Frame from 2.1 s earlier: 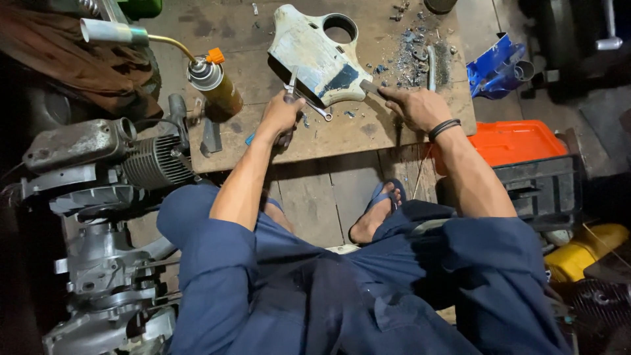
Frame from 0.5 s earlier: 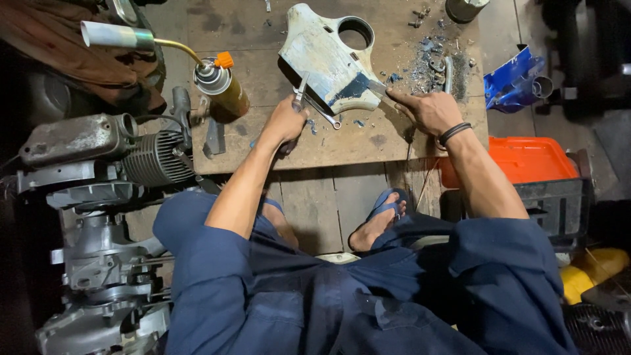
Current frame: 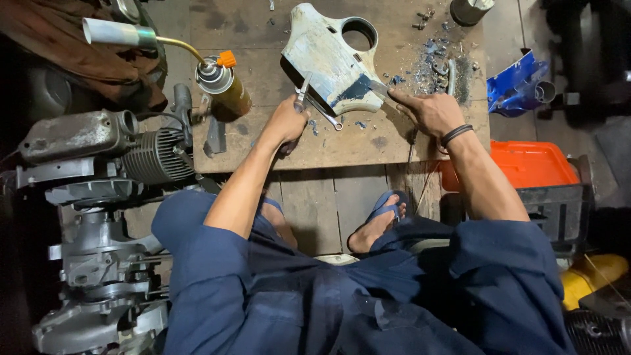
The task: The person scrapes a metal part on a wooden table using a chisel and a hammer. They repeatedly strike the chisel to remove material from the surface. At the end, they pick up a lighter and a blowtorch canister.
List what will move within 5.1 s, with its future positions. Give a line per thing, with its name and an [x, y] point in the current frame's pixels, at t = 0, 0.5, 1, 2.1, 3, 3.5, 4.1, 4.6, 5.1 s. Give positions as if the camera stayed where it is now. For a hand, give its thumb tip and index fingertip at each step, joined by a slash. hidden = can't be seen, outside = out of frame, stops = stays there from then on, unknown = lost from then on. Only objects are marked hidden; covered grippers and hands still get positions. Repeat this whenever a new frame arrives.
left hand: [308, 112]/[299, 104] [308, 112]/[298, 107] [309, 112]/[299, 106] [310, 112]/[299, 105] [308, 111]/[299, 107] [310, 114]/[299, 107] [311, 114]/[298, 104] [314, 120]/[307, 112] [301, 124]/[299, 112]

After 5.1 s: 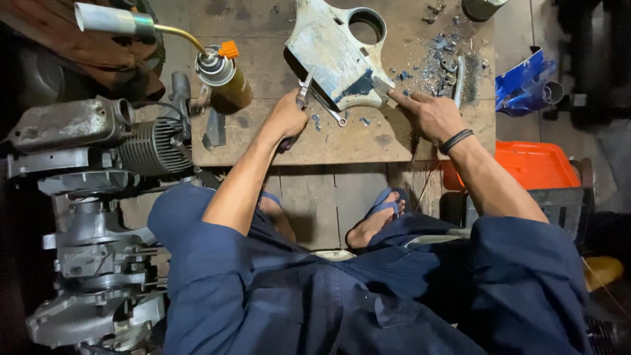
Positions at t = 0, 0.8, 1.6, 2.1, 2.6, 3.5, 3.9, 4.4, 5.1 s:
left hand: [303, 119]/[301, 106] [305, 114]/[302, 98] [307, 112]/[304, 100] [307, 110]/[302, 99] [312, 109]/[302, 97] [315, 110]/[307, 101] [309, 109]/[304, 101] stops
right hand: [404, 109]/[393, 94] [398, 106]/[386, 88] [410, 104]/[398, 91] [409, 105]/[398, 92] [400, 98]/[388, 81] [404, 116]/[394, 102] [402, 112]/[389, 99] [393, 108]/[382, 92] [403, 117]/[393, 103]

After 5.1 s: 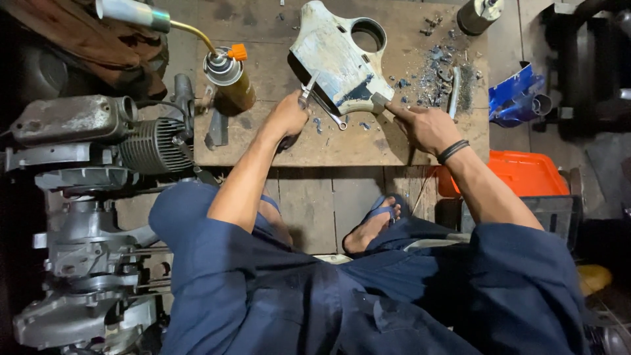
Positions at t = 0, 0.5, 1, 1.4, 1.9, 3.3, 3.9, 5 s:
flat metal scraper: [393, 107] [387, 104] [382, 97] [393, 106] [388, 105] [383, 104] [378, 97] [389, 109]
right hand: [401, 122]/[392, 108] [394, 117]/[383, 99] [389, 112]/[378, 93] [401, 121]/[389, 106] [397, 119]/[385, 102] [391, 118]/[380, 101] [384, 114]/[375, 95] [404, 123]/[389, 107]

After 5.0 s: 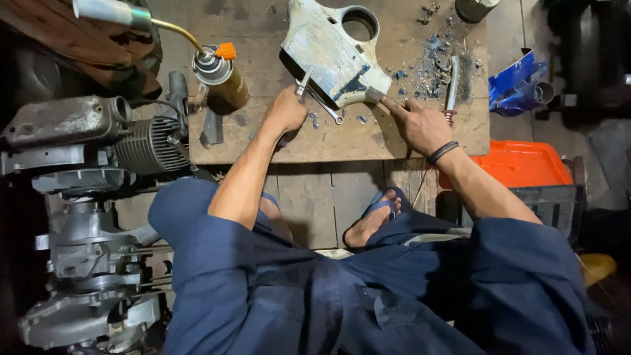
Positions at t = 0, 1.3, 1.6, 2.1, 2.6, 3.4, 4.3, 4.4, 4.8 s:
white metal handlebar housing: [330, 50] [330, 50] [330, 50] [341, 62] stops
flat metal scraper: [386, 102] [377, 95] [377, 95] [413, 62] [409, 102] [397, 103] [403, 102] [402, 101] [397, 100]
dark-handled pliers: [299, 94] [298, 94] [299, 93] [307, 108] stops
left hand: [307, 108]/[303, 104] [297, 112]/[303, 107] [297, 110]/[303, 104] [307, 117]/[309, 110] [315, 120]/[310, 113] [305, 122]/[311, 110] stops
right hand: [401, 116]/[387, 100] [385, 110]/[375, 93] [381, 109]/[373, 93] [417, 83]/[412, 60] [420, 116]/[410, 102] [405, 115]/[396, 99] [411, 116]/[402, 101] [410, 115]/[401, 99] [402, 113]/[395, 97]

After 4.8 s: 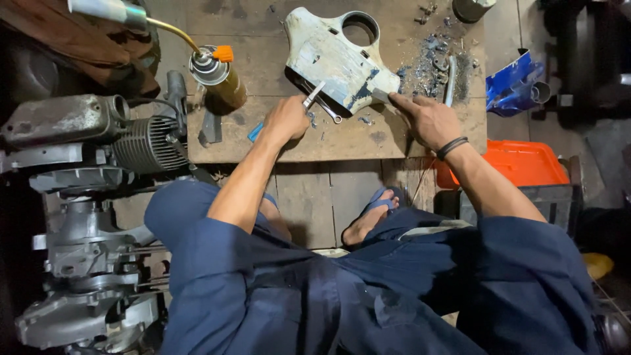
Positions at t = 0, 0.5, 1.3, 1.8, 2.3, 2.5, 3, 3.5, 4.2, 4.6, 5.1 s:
flat metal scraper: [394, 100] [409, 98] [410, 82] [405, 76] [399, 78] [397, 77] [395, 78] [389, 80] [369, 67] [378, 64] [394, 68]
right hand: [399, 112]/[392, 97] [412, 112]/[407, 94] [416, 90]/[409, 82] [413, 79]/[406, 73] [407, 88]/[400, 75] [405, 85]/[396, 70] [405, 88]/[399, 72] [400, 83]/[392, 79] [375, 74]/[368, 67] [375, 63]/[376, 56] [383, 69]/[416, 81]

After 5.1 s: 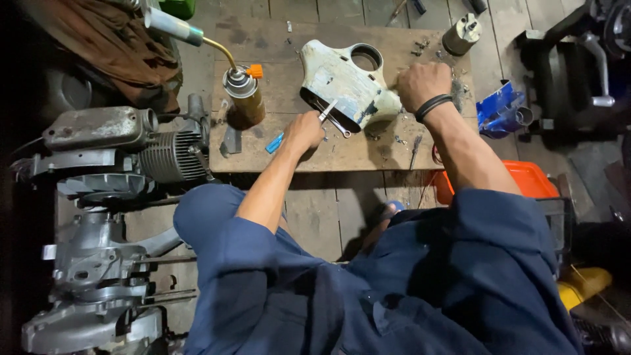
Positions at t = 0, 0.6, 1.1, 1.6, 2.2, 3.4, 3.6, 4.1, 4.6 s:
flat metal scraper: [400, 87] [391, 88] [420, 112] [441, 121] [446, 139] [376, 150] [383, 147] [397, 175] [397, 175]
dark-handled pliers: [320, 119] [321, 119] [313, 112] [308, 114] [305, 128] [299, 149] stops
blue lighter: [275, 143] [275, 143] [275, 143] [275, 143] [275, 143] [275, 143] [279, 141] [272, 142] [222, 123]
left hand: [313, 130]/[319, 127] [315, 129]/[320, 128] [315, 127]/[313, 115] [306, 130]/[305, 122] [303, 145]/[300, 129] [282, 141]/[275, 132] [270, 145]/[265, 139] [268, 157]/[258, 135] [246, 121]/[204, 112]
right hand: [390, 89]/[420, 97] [405, 81]/[418, 98] [409, 113]/[406, 109] [432, 112]/[429, 109] [426, 122]/[433, 122] [388, 141]/[391, 134] [393, 133]/[401, 130] [363, 124]/[365, 113] [249, 76]/[258, 76]

